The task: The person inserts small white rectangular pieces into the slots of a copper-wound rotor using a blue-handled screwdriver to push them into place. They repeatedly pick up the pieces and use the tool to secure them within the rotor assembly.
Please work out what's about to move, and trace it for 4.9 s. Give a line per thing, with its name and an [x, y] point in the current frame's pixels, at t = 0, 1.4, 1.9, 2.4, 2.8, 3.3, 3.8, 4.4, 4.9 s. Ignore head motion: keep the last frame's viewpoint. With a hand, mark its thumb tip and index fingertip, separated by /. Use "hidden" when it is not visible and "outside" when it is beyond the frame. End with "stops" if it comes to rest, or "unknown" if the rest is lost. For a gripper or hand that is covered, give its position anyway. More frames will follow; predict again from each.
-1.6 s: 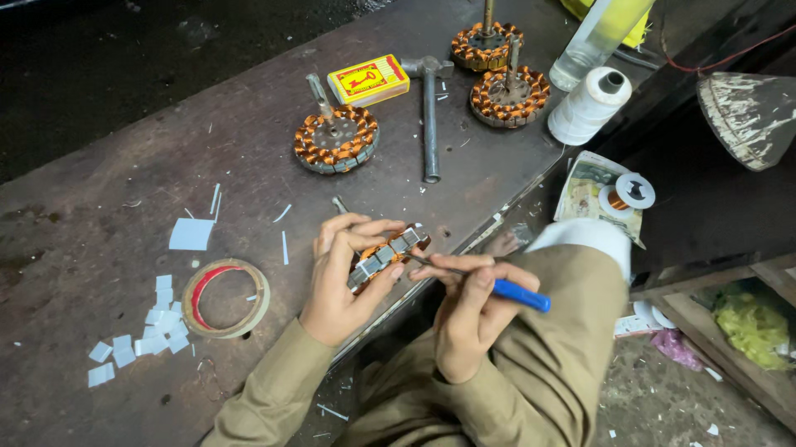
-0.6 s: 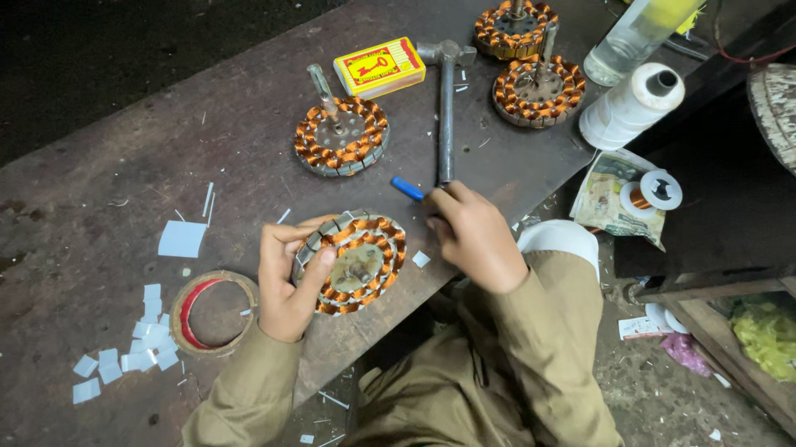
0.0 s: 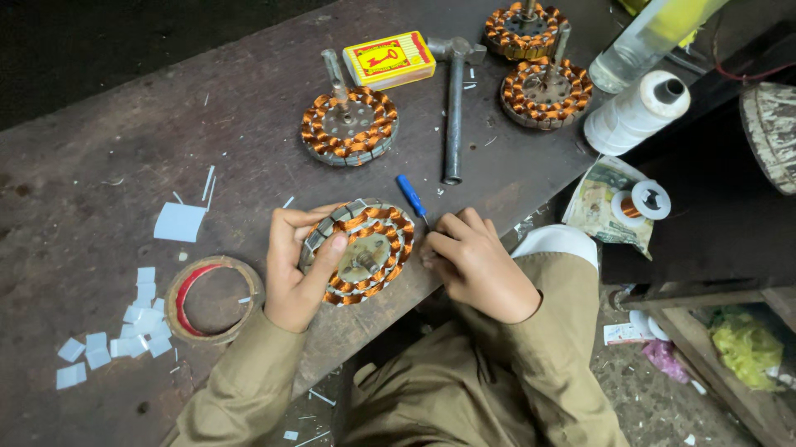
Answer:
copper-wound rotor with shaft: [358, 253] [359, 279] [364, 279] [367, 282] [367, 279] [371, 284] [374, 282] [378, 276] [379, 277]
small white rectangular piece: hidden [383, 278] [392, 285] [400, 290] [390, 282] [403, 288] [405, 281] [402, 273] [401, 276]
left hand: [341, 238]/[321, 223] [384, 303]/[366, 262] [386, 298]/[366, 267] [393, 303]/[369, 268] [391, 293]/[373, 263] [397, 304]/[374, 265] [397, 294]/[374, 267] [396, 286]/[366, 261] [393, 291]/[367, 259]
right hand: [438, 269]/[424, 252] [400, 301]/[390, 286] [427, 308]/[407, 289] [438, 302]/[417, 287] [418, 306]/[397, 283] [438, 300]/[416, 287] [431, 306]/[408, 284] [423, 293]/[401, 271] [420, 311]/[397, 281]

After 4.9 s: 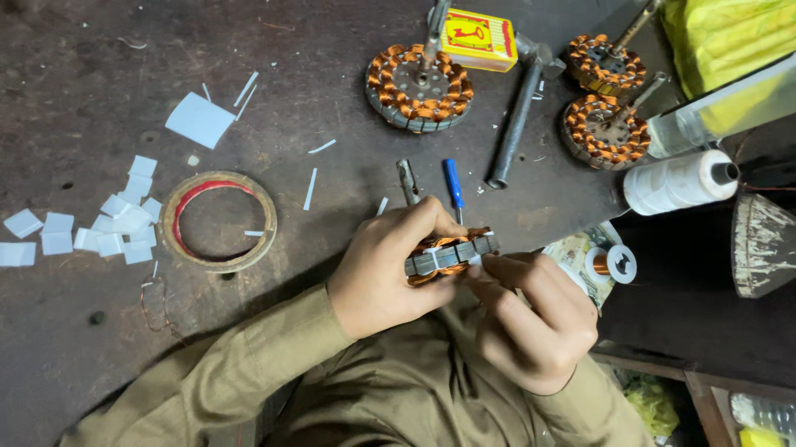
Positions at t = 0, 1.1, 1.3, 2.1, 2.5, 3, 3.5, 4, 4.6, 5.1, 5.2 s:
copper-wound rotor with shaft: [450, 256] [442, 234] [432, 228] [432, 220] [405, 217] [383, 213] [390, 211] [390, 212] [432, 234] stops
small white rectangular piece: [474, 261] hidden hidden hidden hidden hidden [496, 223] [441, 174] [476, 203] stops
left hand: [459, 274]/[446, 233] [450, 252]/[446, 217] [442, 249]/[442, 215] [437, 237]/[441, 202] [411, 235]/[414, 202] [404, 219]/[389, 188] [391, 220]/[378, 180] [389, 219]/[394, 204] [428, 244]/[410, 197] [426, 243]/[400, 192] [433, 252]/[408, 203]
right hand: [483, 302]/[478, 265] [499, 288]/[504, 274] [499, 292]/[500, 262] [494, 283]/[498, 246] [490, 275]/[496, 246] [512, 245]/[534, 236] [551, 245]/[568, 233] [490, 190]/[488, 178] [508, 204]/[513, 198] [459, 189]/[479, 192] [456, 187]/[476, 190]

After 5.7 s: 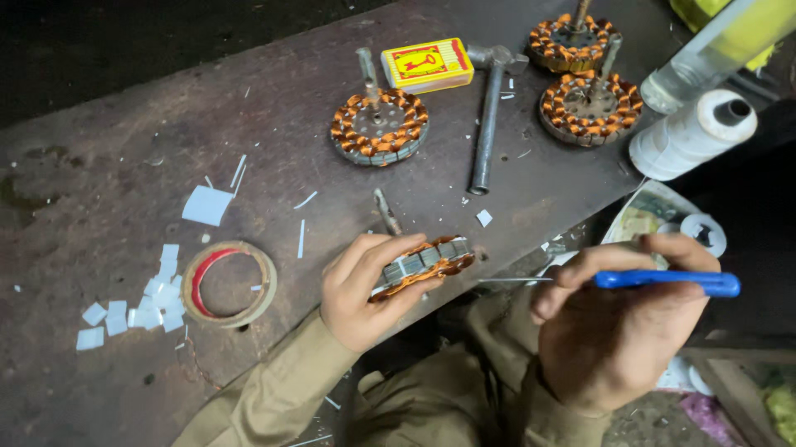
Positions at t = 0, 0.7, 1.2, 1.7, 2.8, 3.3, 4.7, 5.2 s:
blue-handled screwdriver: [616, 279] [473, 265] [393, 222] [502, 315] [569, 245] [548, 302] [497, 193] [497, 193]
small white rectangular piece: [484, 217] [484, 217] [484, 217] [484, 217] [484, 217] [484, 217] [486, 220] [475, 251]
right hand: [691, 288]/[653, 248] [545, 229]/[544, 211] [435, 188]/[444, 193] [524, 325]/[543, 292] [586, 244]/[579, 230] [583, 325]/[570, 294] [490, 220]/[497, 212] [498, 274]/[495, 257]

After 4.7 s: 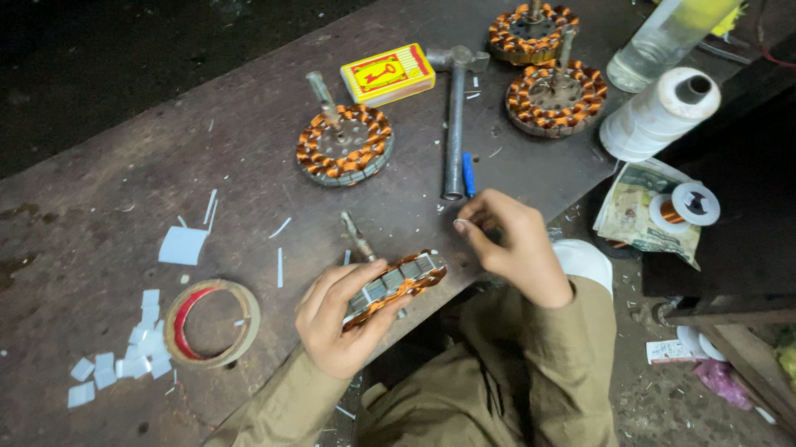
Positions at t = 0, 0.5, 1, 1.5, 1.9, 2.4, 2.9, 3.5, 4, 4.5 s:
copper-wound rotor with shaft: [392, 287] [389, 294] [383, 294] [382, 294] [382, 295] [377, 293] [366, 295] [368, 301] stops
small white rectangular piece: [461, 223] [446, 263] [425, 282] [425, 281] [430, 285] [425, 290] [421, 283] [419, 284] [415, 280] [433, 287]
left hand: [402, 297]/[375, 262] [402, 302]/[377, 267] [405, 304]/[378, 268] [403, 305]/[375, 267] [401, 317]/[384, 269] [396, 308]/[387, 271] [390, 309]/[376, 269] [389, 314]/[377, 279] stops
right hand: [461, 227]/[467, 218] [462, 293]/[455, 277] [443, 301]/[432, 291] [451, 302]/[437, 292] [461, 306]/[438, 294] [434, 323]/[422, 299] [408, 312]/[395, 296] [432, 320]/[409, 308] [412, 332]/[394, 306] [453, 318]/[432, 299]

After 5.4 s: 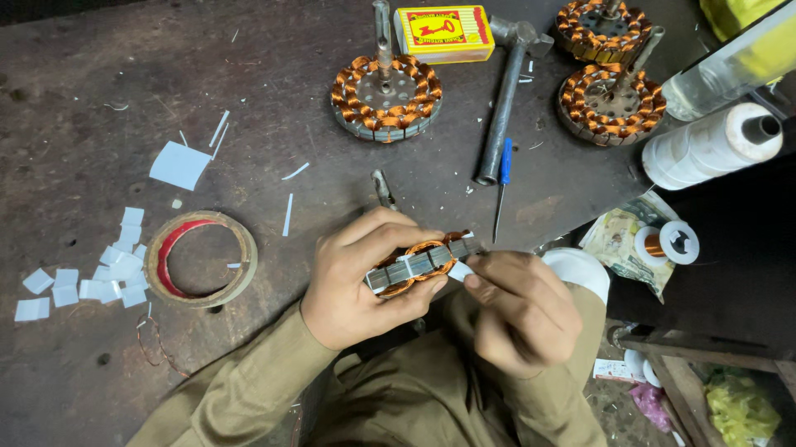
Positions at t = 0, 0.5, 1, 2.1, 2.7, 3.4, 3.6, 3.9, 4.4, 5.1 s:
copper-wound rotor with shaft: [419, 263] [419, 264] [416, 265] [418, 263] [421, 261] [400, 259] [393, 258] [402, 267] [401, 242] [401, 242]
small white rectangular piece: [459, 271] [454, 263] [446, 268] hidden hidden [492, 237] [500, 204] [468, 211] stops
left hand: [437, 279]/[434, 237] [438, 281]/[435, 238] [436, 282]/[433, 240] [437, 276]/[434, 237] [434, 266]/[435, 232] [421, 239]/[405, 210] [410, 223]/[391, 196] [400, 236]/[383, 200] [99, 308]/[98, 276] [93, 318]/[74, 308]
right hand: [482, 291]/[482, 280] [475, 299]/[472, 276] [491, 298]/[469, 270] [492, 300]/[475, 285] [477, 303]/[470, 280] [524, 220]/[529, 201] [509, 203]/[522, 183] [485, 202]/[488, 194] [515, 193]/[530, 200] [529, 282]/[522, 274]

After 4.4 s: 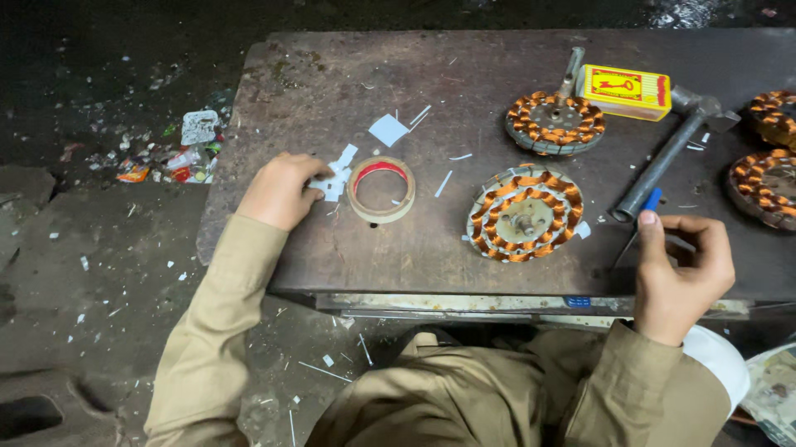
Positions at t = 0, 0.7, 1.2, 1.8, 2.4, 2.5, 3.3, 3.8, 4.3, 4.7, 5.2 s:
copper-wound rotor with shaft: [525, 215] [525, 215] [525, 215] [525, 215] [525, 215] [525, 215] [527, 215] [551, 234] [547, 237] stops
small white rectangular piece: hidden hidden [276, 188] [410, 283] [519, 348] [519, 347] [618, 248] [587, 240] [583, 248] [575, 251] [575, 243]
left hand: [317, 193]/[326, 174] [306, 203]/[300, 192] [287, 193]/[291, 193] [396, 293]/[400, 276] [497, 345]/[508, 339] [496, 347]/[506, 340] [555, 195]/[543, 172] [574, 251]/[568, 205] [565, 249]/[570, 213] [559, 251]/[568, 220] [560, 254]/[569, 224]
right hand: [646, 224]/[660, 237] [635, 327]/[630, 319] [581, 324]/[592, 286] [575, 321]/[582, 299] [529, 382]/[535, 352] [526, 383]/[533, 351] [636, 268]/[639, 258] [594, 270]/[599, 246] [606, 264]/[609, 251] [599, 282]/[597, 264] [577, 278]/[581, 244]

